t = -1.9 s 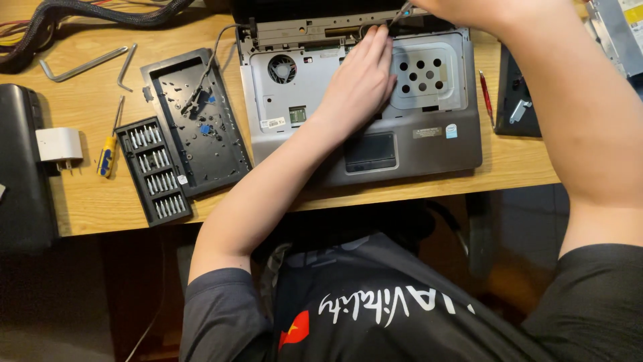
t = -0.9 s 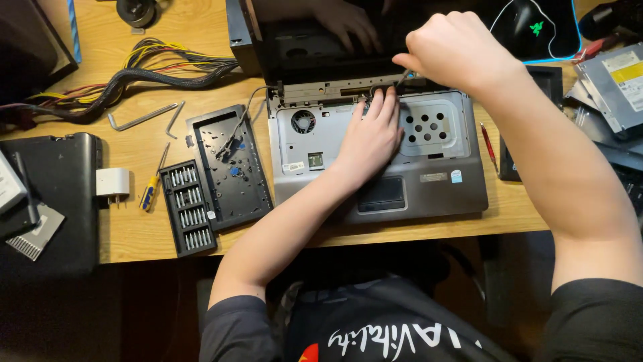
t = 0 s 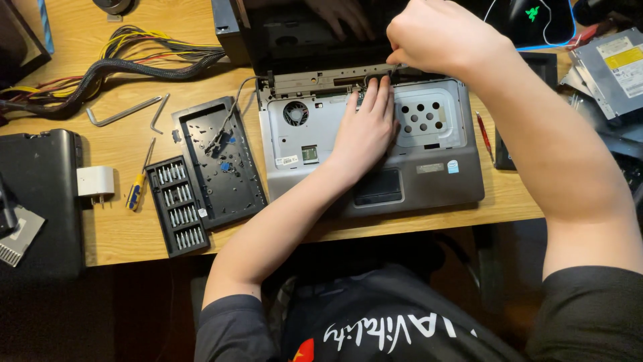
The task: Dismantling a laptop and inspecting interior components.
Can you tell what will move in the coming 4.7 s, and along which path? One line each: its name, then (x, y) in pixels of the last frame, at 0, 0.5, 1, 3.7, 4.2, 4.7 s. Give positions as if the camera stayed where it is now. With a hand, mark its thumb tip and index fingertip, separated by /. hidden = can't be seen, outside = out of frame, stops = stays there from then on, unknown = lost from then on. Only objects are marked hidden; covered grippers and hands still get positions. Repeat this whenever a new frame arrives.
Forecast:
silver precision screwdriver: (395, 66) (403, 62) (401, 58) hidden hidden (434, 73)
left hand: (395, 122)/(387, 86) (395, 124)/(387, 90) (395, 126)/(387, 92) (398, 131)/(389, 95) (398, 134)/(389, 98) (396, 105)/(391, 83)

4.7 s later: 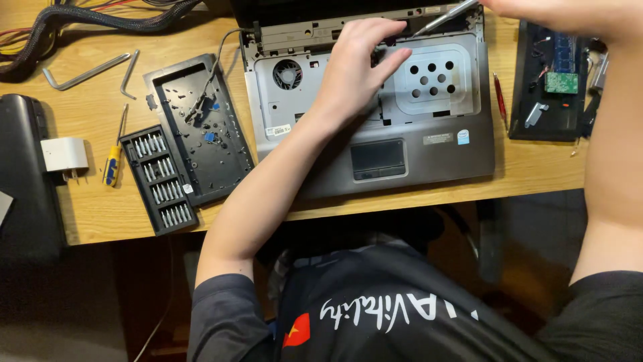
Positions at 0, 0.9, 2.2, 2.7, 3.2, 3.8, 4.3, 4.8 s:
silver precision screwdriver: (451, 14) (461, 75) (413, 108) (407, 106) (406, 111) (402, 117) stops
gray laptop display cable: (214, 70) (214, 70) (197, 90) hidden hidden hidden hidden hidden
left hand: (406, 57)/(401, 27) (345, 97)/(345, 79) (179, 144)/(173, 142) unknown
right hand: (490, 7)/(490, 10) (483, 80)/(476, 84) (427, 106)/(425, 106) (420, 104)/(416, 104) (419, 112)/(417, 111) (412, 115)/(408, 109) stops

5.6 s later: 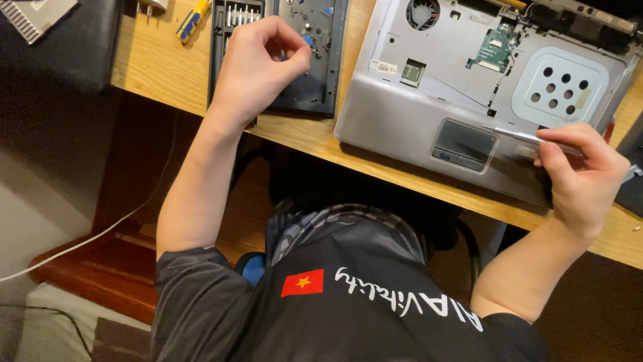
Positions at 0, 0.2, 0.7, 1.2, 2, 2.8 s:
silver precision screwdriver: (529, 139) (527, 139) (526, 154) (538, 170) (550, 176) (551, 183)
tiny screw: (309, 48) (307, 45) (400, 88) (480, 142) (488, 139) (493, 147)
left hand: (308, 52)/(301, 52) (306, 47)/(301, 50) (389, 83)/(396, 94) (478, 134)/(480, 143) (481, 139)/(483, 132) (484, 150)/(489, 139)
right hand: (543, 145)/(543, 138) (542, 147)/(542, 141) (552, 158)/(550, 152) (560, 178)/(571, 169) (557, 184)/(578, 179) (562, 190)/(578, 187)

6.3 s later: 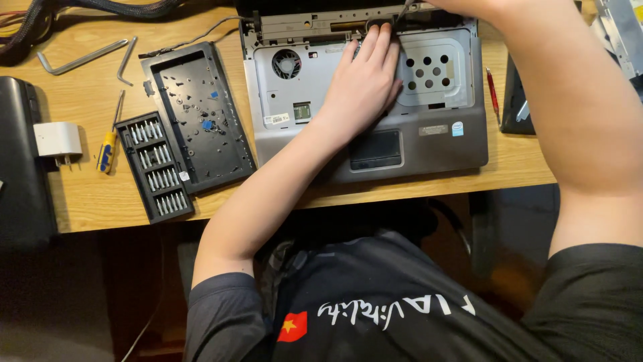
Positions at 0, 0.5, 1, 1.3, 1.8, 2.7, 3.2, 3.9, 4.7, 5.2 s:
silver precision screwdriver: hidden (407, 5) outside outside outside (456, 69) (429, 125) (425, 138) (423, 141) (416, 143)
left hand: (397, 85)/(392, 42) (394, 82)/(390, 39) (395, 79)/(391, 36) (395, 80)/(391, 36) (396, 79)/(392, 36) (391, 78)/(391, 38) (394, 91)/(389, 63) (385, 154)/(380, 146) (382, 157)/(379, 151) (375, 157)/(369, 152)

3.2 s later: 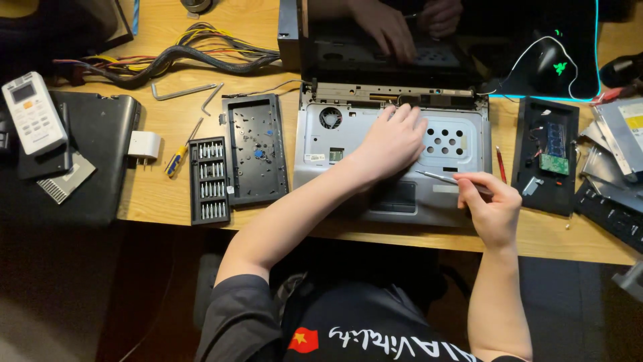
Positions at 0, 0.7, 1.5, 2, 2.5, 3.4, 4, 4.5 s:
silver precision screwdriver: (452, 181) (448, 192) (446, 195) (439, 197) (445, 193) stops
left hand: (423, 148)/(422, 126) (410, 191)/(406, 184) (407, 194)/(404, 189) (400, 194)/(396, 190) (340, 205)/(325, 211) (250, 183)/(255, 167) (213, 191)/(220, 179) (217, 191)/(225, 189)
right hand: (462, 181)/(459, 176) (460, 189)/(455, 187) (447, 199)/(452, 189) (443, 199)/(443, 191) (460, 190)/(453, 196) stops

